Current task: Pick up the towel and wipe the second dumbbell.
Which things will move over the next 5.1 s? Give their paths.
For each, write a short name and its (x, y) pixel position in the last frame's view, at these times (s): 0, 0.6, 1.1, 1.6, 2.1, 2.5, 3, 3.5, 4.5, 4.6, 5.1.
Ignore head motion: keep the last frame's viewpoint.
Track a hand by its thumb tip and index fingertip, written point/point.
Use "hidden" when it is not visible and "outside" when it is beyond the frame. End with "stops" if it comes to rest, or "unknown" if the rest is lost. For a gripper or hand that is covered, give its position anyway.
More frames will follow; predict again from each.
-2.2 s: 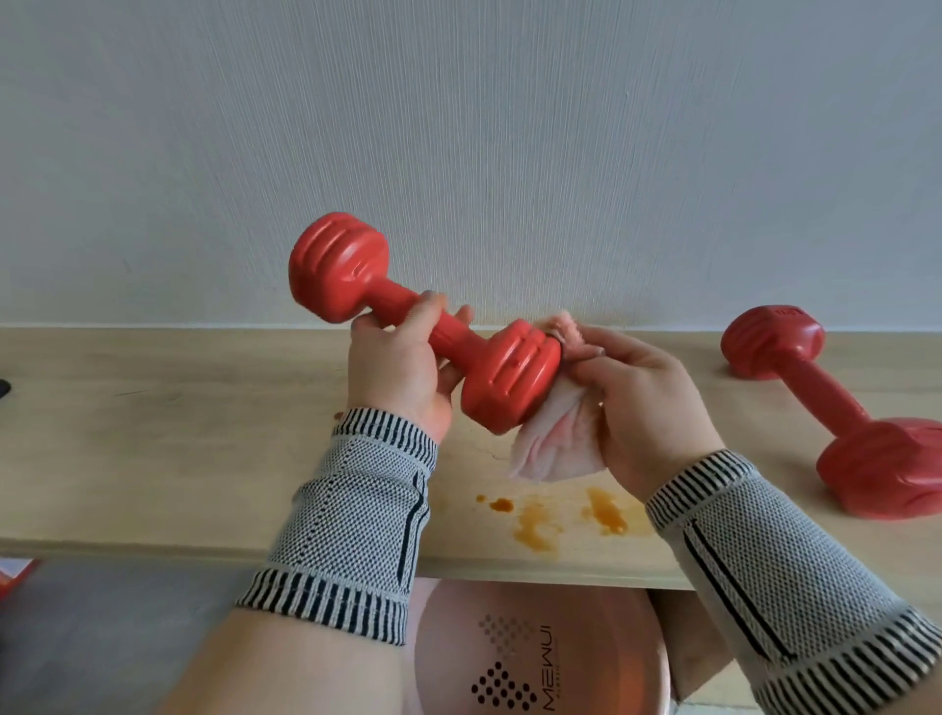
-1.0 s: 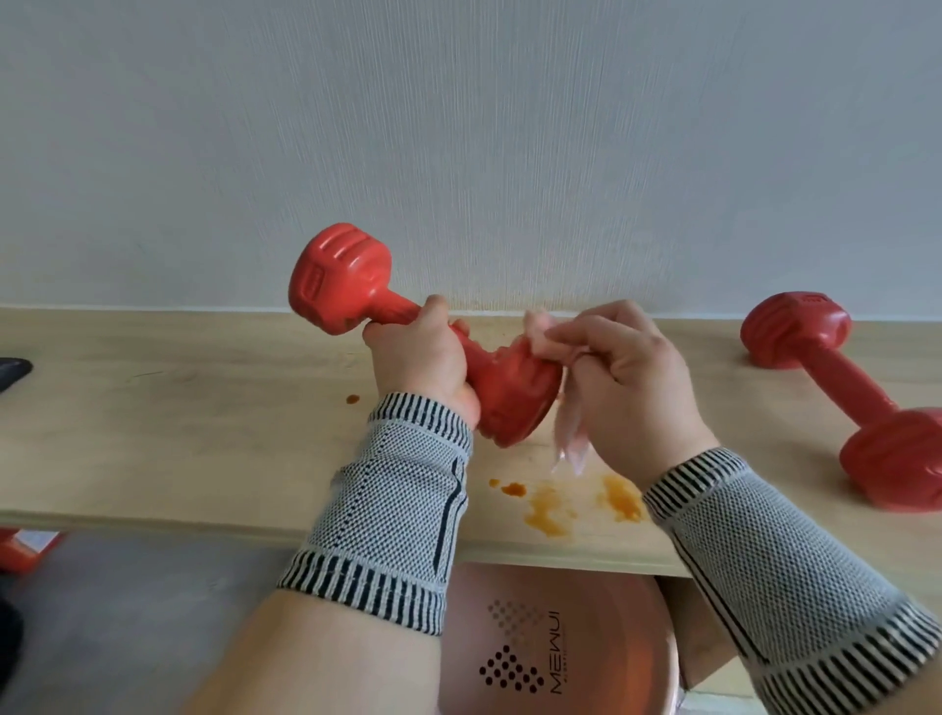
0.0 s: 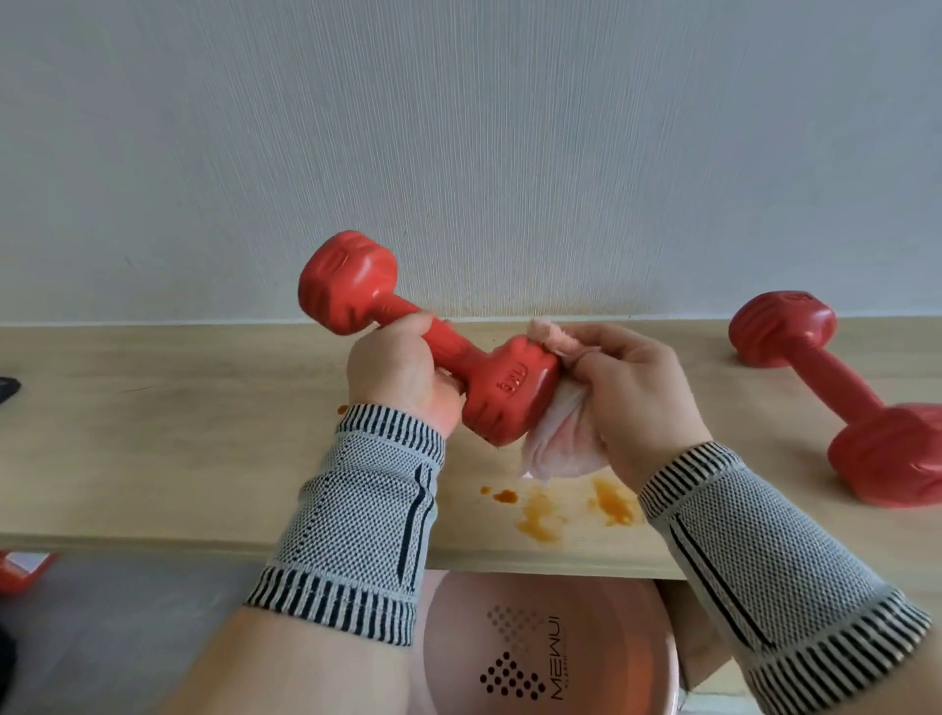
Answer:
red dumbbell: (428, 335) (408, 336) (404, 344) (415, 344) (412, 326) (404, 334) (413, 333) (407, 335) (393, 341) (384, 337) (431, 342)
pink and white towel: (561, 410) (548, 393) (521, 375) (554, 414) (544, 407) (517, 375) (550, 396) (552, 390) (481, 360) (489, 342) (542, 402)
left hand: (437, 314)/(436, 315) (415, 307)/(414, 310) (408, 307)/(411, 314) (421, 311)/(428, 316) (418, 290)/(402, 291) (407, 296)/(396, 300) (414, 294)/(408, 300) (408, 297)/(405, 300) (391, 304)/(398, 311) (380, 302)/(386, 307) (434, 295)/(426, 312)
right hand: (560, 346)/(541, 345) (559, 355)/(518, 341) (538, 368)/(490, 357) (569, 364)/(527, 329) (552, 357)/(509, 338) (533, 361)/(494, 375) (554, 350)/(520, 359) (565, 344)/(530, 355) (512, 388)/(457, 370) (511, 377)/(471, 348) (584, 295)/(541, 298)

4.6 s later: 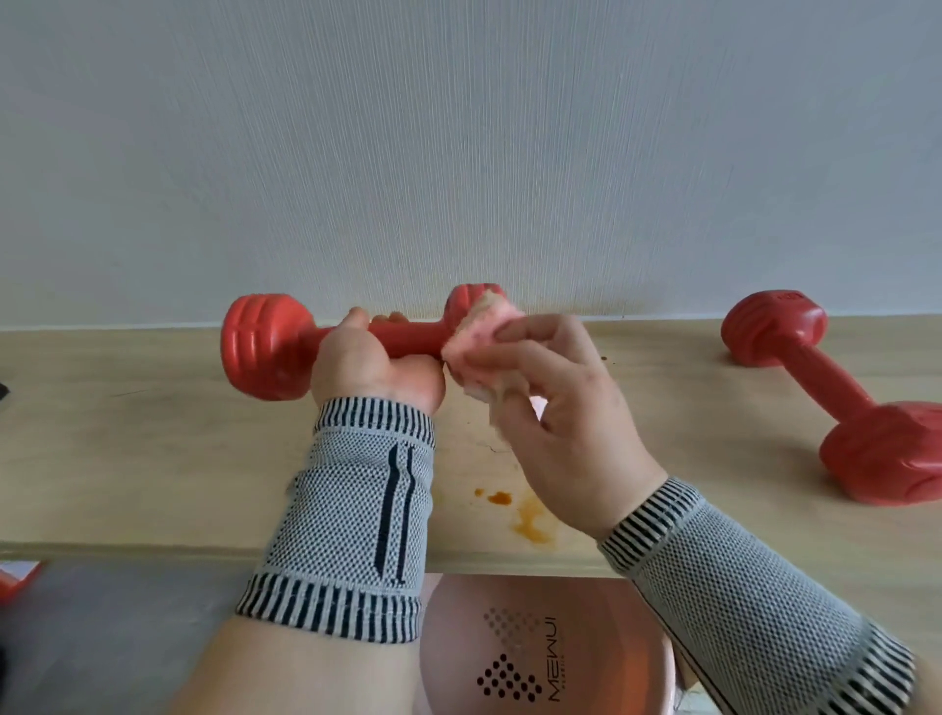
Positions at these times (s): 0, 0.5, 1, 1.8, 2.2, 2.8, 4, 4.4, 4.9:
red dumbbell: (377, 339) (423, 344) (422, 324) (457, 328) (463, 329) (415, 333) (473, 360) (486, 355) (489, 369)
pink and white towel: (481, 343) (535, 404) (501, 349) (562, 418) (584, 464) (481, 390) (581, 305) (564, 324) (567, 359)
left hand: (373, 304)/(378, 308) (426, 297)/(419, 314) (456, 297)/(439, 303) (500, 283)/(475, 315) (518, 295)/(486, 303) (434, 257)/(431, 292) (526, 259)/(511, 309) (526, 285)/(543, 286) (538, 315)/(537, 320)
right hand: (504, 379)/(463, 350) (576, 296)/(533, 299) (526, 344)/(497, 331) (536, 349)/(509, 361) (544, 357)/(531, 393) (474, 389)/(464, 373) (575, 264)/(599, 289) (599, 272)/(602, 273) (561, 288)/(542, 355)

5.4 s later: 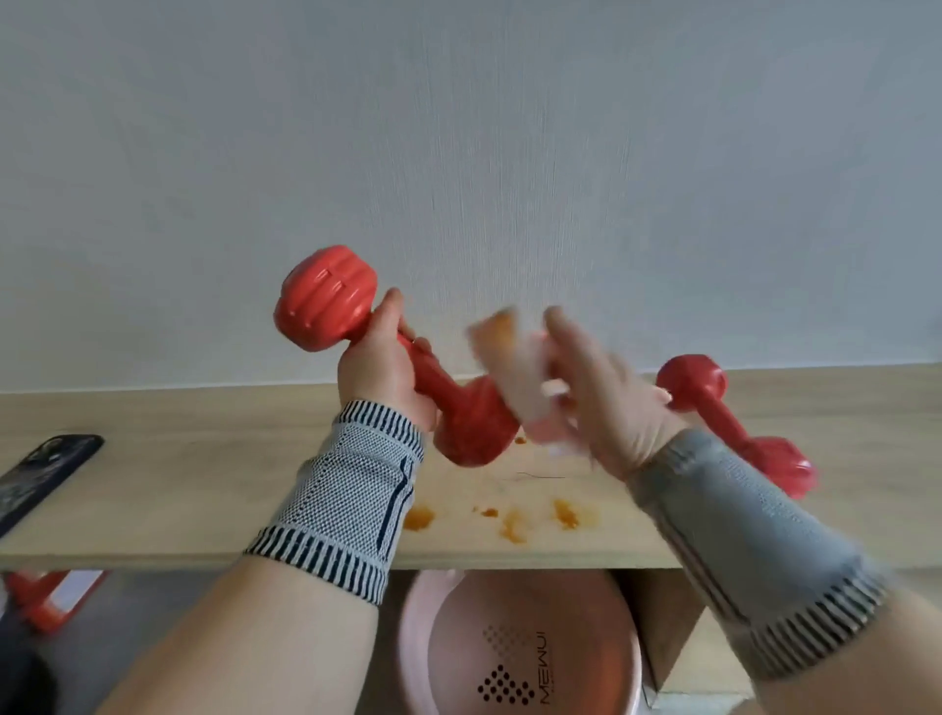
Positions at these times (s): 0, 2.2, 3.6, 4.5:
red dumbbell: (405, 361) (460, 339) (455, 389) (519, 395)
pink and white towel: (523, 376) (555, 521) (559, 430) (506, 533)
left hand: (405, 290)/(405, 328) (486, 246)/(491, 293) (481, 341)/(496, 365) (545, 357)/(554, 389)
right hand: (533, 319)/(503, 351) (536, 386)/(496, 405) (597, 335)/(547, 352) (478, 505)/(491, 464)

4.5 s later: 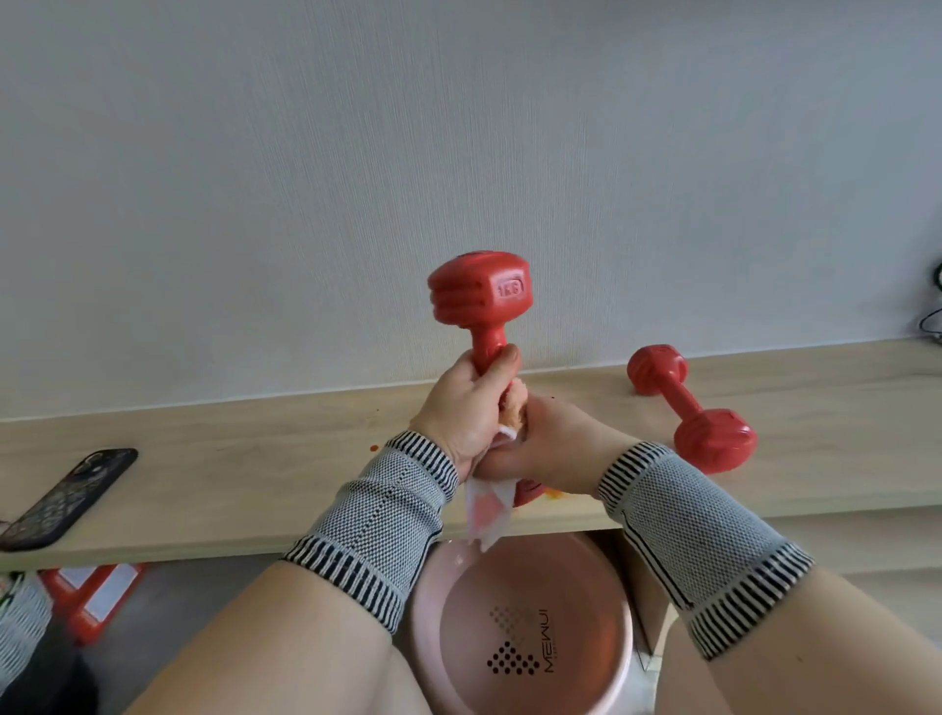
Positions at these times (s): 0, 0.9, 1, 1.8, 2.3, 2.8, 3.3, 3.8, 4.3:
red dumbbell: (496, 380) (564, 337) (571, 346) (564, 327) (559, 342) (562, 347) (533, 304) (525, 330) (524, 390)
pink and white towel: (490, 486) (530, 377) (530, 368) (532, 357) (530, 349) (541, 322) (498, 325) (488, 360) (511, 355)
left hand: (514, 349)/(523, 374) (530, 396)/(483, 369) (536, 401)/(480, 352) (495, 338)/(536, 372) (533, 418)/(486, 374) (521, 389)/(520, 399) (498, 345)/(514, 362) (475, 369)/(511, 390) (537, 410)/(542, 412)
right hand: (467, 465)/(476, 435) (512, 351)/(508, 359) (512, 359)/(528, 335) (506, 349)/(497, 347) (524, 329)/(526, 327) (559, 283)/(529, 285) (476, 317)/(479, 329) (479, 331)/(478, 340) (505, 324)/(501, 339)

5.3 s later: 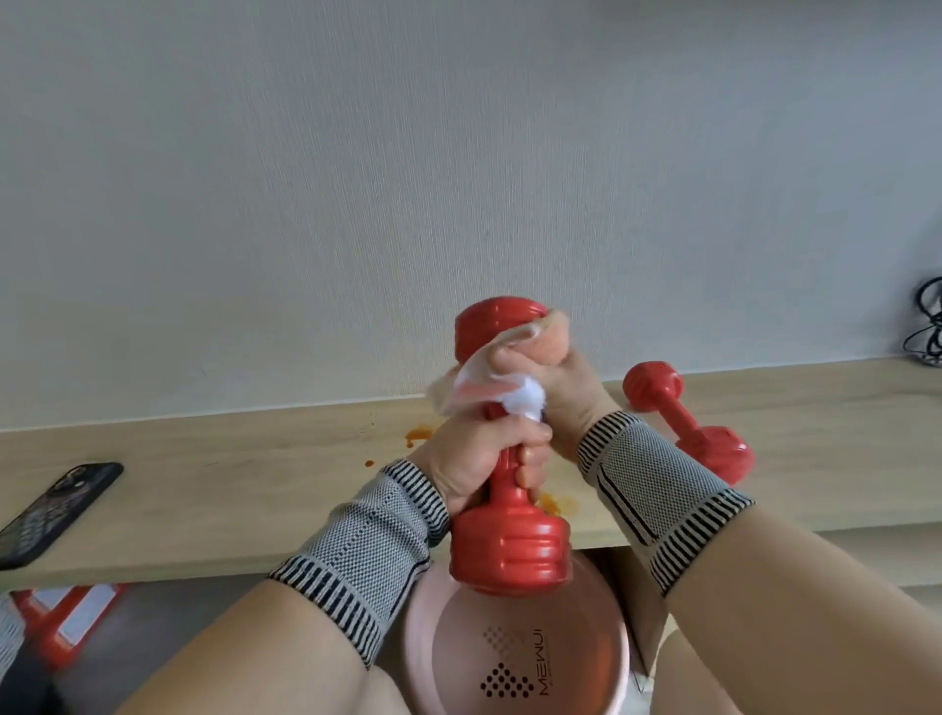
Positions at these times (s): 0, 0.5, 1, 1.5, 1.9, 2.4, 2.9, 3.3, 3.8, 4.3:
red dumbbell: (506, 450) (469, 462) (444, 459) (458, 461) (457, 434) (459, 461) (483, 422) (431, 387) (440, 383) (565, 428)
pink and white towel: (497, 372) (527, 386) (527, 445) (491, 405) (540, 405) (503, 418) (486, 419) (498, 450) (516, 460) (675, 423)
left hand: (555, 442)/(537, 445) (482, 473)/(480, 474) (450, 436)/(456, 432) (480, 468)/(478, 477) (464, 432)/(479, 425) (471, 462)/(471, 467) (494, 370)/(511, 381) (436, 330)/(435, 353) (457, 338)/(452, 359) (567, 421)/(567, 410)
right hand: (482, 360)/(496, 330) (475, 356)/(490, 353) (495, 417)/(505, 427) (459, 370)/(485, 352) (488, 379)/(494, 397) (485, 362)/(487, 359) (481, 378)/(475, 379) (493, 393)/(492, 405) (521, 399)/(517, 408) (689, 392)/(689, 408)

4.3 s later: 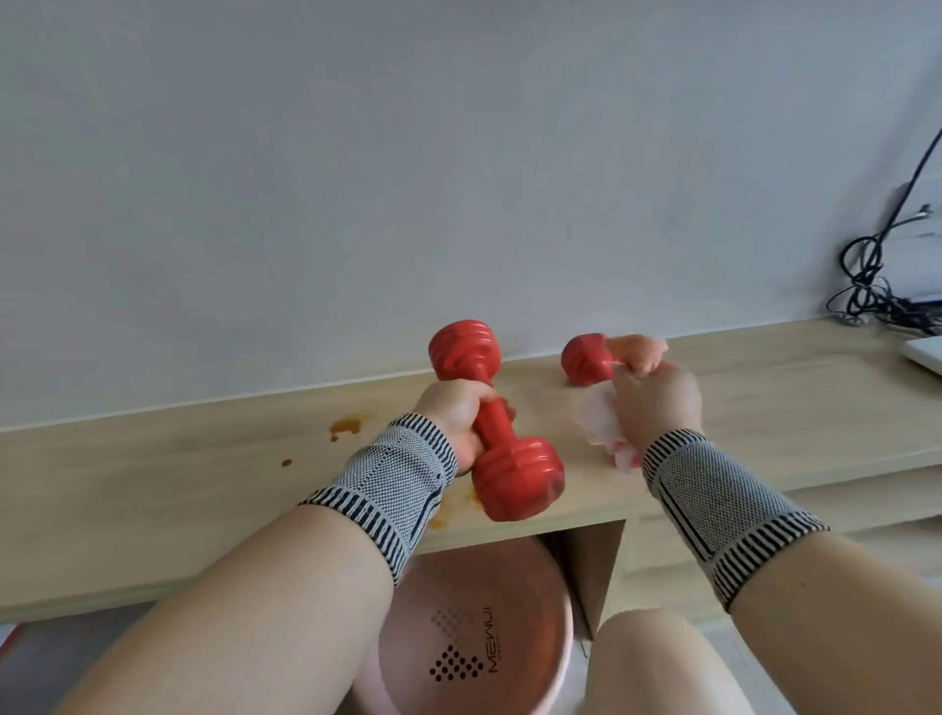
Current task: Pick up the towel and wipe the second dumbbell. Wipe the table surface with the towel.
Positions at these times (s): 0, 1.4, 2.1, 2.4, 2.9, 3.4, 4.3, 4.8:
red dumbbell: (490, 416) (594, 398) (599, 390) stops
pink and white towel: (608, 401) (684, 416) (678, 399) (610, 389) (517, 434) (445, 464) (304, 439) (336, 402)
left hand: (495, 406)/(495, 394) (620, 382)/(579, 385) (590, 330)/(585, 346) (609, 322)/(601, 356) (412, 474)/(407, 446) (293, 491)/(282, 464) (284, 453)/(285, 448) (318, 406)/(328, 397)
right hand: (621, 368)/(622, 384) (653, 400)/(676, 399) (643, 365)/(697, 351) (595, 335)/(599, 323) (488, 474)/(486, 441) (418, 509)/(425, 454) (324, 490)/(316, 450) (356, 407)/(337, 398)

